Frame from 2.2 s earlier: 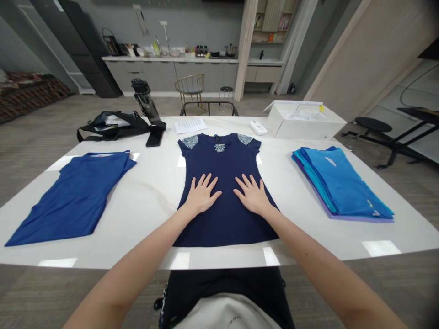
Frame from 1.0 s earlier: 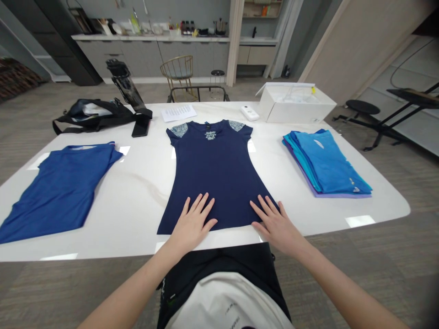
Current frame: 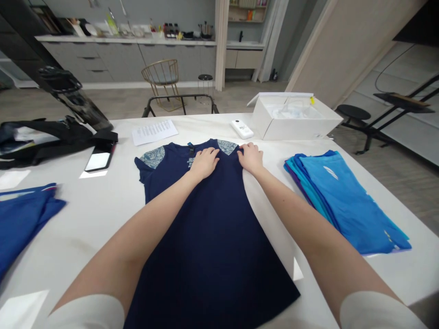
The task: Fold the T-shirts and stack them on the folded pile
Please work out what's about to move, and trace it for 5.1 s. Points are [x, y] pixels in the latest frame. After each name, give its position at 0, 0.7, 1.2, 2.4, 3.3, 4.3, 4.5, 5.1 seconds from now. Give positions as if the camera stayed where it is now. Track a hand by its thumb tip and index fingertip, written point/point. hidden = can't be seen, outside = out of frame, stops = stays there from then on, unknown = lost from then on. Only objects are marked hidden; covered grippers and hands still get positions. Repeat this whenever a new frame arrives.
navy T-shirt with patterned shoulders: [204, 216] [210, 207] [194, 215] [187, 222] [179, 239] [176, 270] [174, 270] [169, 280]
left hand: [218, 158]/[219, 150] [215, 137]/[219, 135] [189, 144]/[186, 150] [188, 168]/[190, 163] [222, 302]/[224, 283] outside outside outside
right hand: [239, 152]/[240, 150] [240, 142]/[242, 146] [204, 140]/[200, 137] [201, 162]/[202, 159] [238, 290]/[249, 283] outside/[244, 325] outside/[240, 328] outside

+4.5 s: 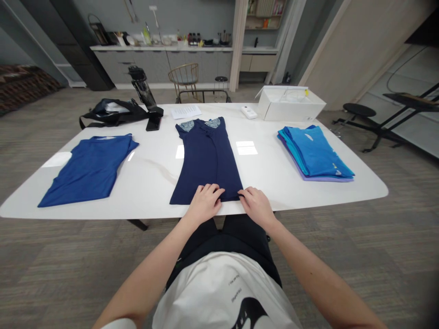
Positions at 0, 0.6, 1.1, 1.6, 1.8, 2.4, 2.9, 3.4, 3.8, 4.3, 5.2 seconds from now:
left hand: [219, 198]/[224, 191] [217, 200]/[219, 199] [215, 198]/[218, 196] [214, 197]/[218, 195] [213, 200]/[217, 199] [209, 162]/[212, 163] [205, 123]/[203, 123] [204, 121]/[203, 124] [186, 124]/[182, 123] [183, 123]/[179, 121] [199, 100]/[198, 104]
right hand: [242, 196]/[238, 194] [241, 199]/[238, 197] [244, 197]/[239, 197] [243, 196]/[239, 194] [245, 195]/[240, 196] [235, 164]/[236, 167] [225, 123]/[227, 125] [224, 119]/[226, 118] [201, 120]/[199, 117] [195, 121]/[195, 120] [206, 113]/[206, 110]

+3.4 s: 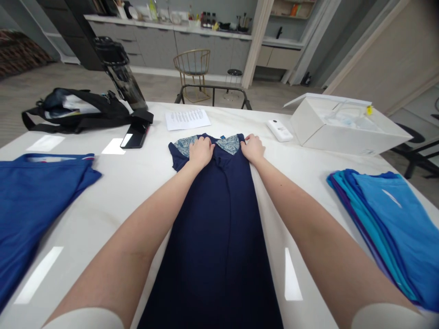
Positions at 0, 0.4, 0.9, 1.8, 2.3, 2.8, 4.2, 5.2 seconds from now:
navy T-shirt with patterned shoulders: [214, 219] [217, 215] [216, 214] [220, 215] [222, 212] [225, 209] [230, 233] [239, 247]
left hand: [213, 145]/[211, 146] [185, 144]/[179, 141] [180, 145]/[174, 139] [210, 114]/[207, 120] [215, 140]/[218, 136] [216, 125]/[214, 128] [214, 246]/[211, 234] outside/[227, 324]
right hand: [244, 141]/[246, 139] [209, 139]/[206, 133] [199, 139]/[199, 137] [218, 130]/[219, 125] [228, 155]/[239, 159] [238, 141]/[244, 146] [222, 230]/[215, 222] [239, 290]/[231, 279]

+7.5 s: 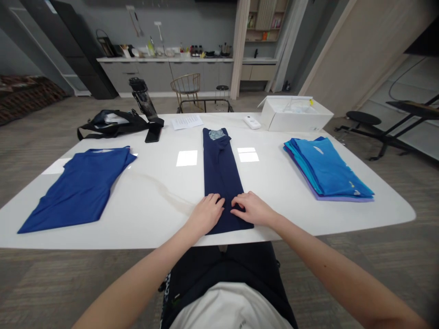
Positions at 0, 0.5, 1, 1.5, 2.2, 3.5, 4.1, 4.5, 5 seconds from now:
navy T-shirt with patterned shoulders: [222, 175] [223, 176] [222, 176] [223, 175] [223, 175] [223, 171] [220, 162] [220, 155] [220, 157]
left hand: [223, 207]/[225, 200] [220, 154]/[217, 150] [222, 144]/[220, 149] [223, 166]/[222, 158] [221, 216]/[225, 200] [205, 209]/[210, 208] [212, 162]/[207, 162] [210, 153]/[208, 152] [211, 157]/[210, 156]
right hand: [232, 209]/[233, 206] [228, 141]/[232, 139] [228, 132]/[228, 132] [223, 152]/[221, 148] [235, 203]/[227, 195] [253, 206]/[247, 205] [231, 164]/[239, 166] [235, 155]/[236, 157] [230, 158]/[235, 159]

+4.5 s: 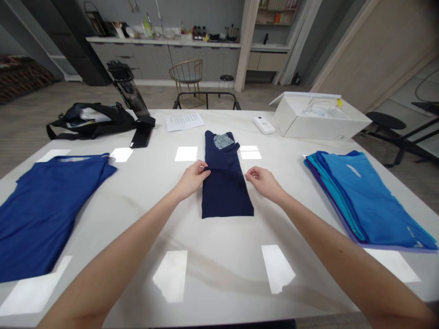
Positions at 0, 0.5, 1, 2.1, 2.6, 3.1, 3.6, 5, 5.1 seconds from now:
navy T-shirt with patterned shoulders: [224, 175] [225, 174] [225, 174] [222, 154] [222, 155] [222, 155] [222, 156] [223, 159] [223, 161]
left hand: [212, 173]/[209, 170] [213, 177]/[212, 172] [213, 177]/[210, 179] [207, 127]/[205, 121] [219, 144]/[219, 139] [222, 170]/[224, 160] [209, 183]/[205, 170] [210, 186]/[211, 179] [209, 187]/[211, 182]
right hand: [244, 175]/[246, 177] [238, 177]/[244, 178] [239, 179]/[241, 178] [236, 131]/[236, 125] [227, 140]/[228, 138] [227, 165]/[225, 157] [240, 181]/[243, 175] [241, 187]/[240, 182] [241, 186]/[240, 184]

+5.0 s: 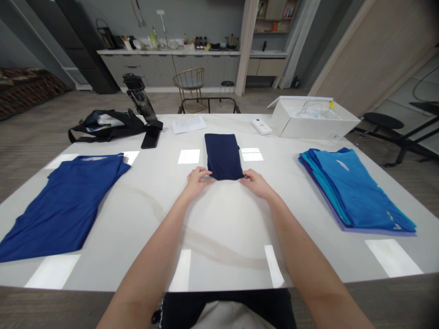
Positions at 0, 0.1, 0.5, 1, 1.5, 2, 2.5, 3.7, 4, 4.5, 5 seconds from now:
navy T-shirt with patterned shoulders: [224, 156] [223, 158] [224, 156] [223, 157] [223, 157] [224, 159] [224, 163] [227, 212] stops
left hand: [212, 180]/[213, 174] [211, 181]/[213, 176] [212, 176]/[207, 180] [215, 177]/[214, 175] [210, 173]/[207, 170] [209, 179]/[210, 175] [209, 185]/[212, 181] [204, 209]/[202, 199] [209, 181]/[204, 168] [213, 181]/[211, 179] [219, 175]/[214, 175]
right hand: [240, 181]/[239, 177] [240, 180]/[239, 178] [239, 175]/[245, 180] [237, 177]/[238, 174] [239, 174]/[240, 170] [241, 177]/[240, 174] [242, 183]/[241, 183] [249, 204]/[249, 201] [238, 174]/[243, 175] [235, 181]/[238, 178] [240, 177]/[245, 179]

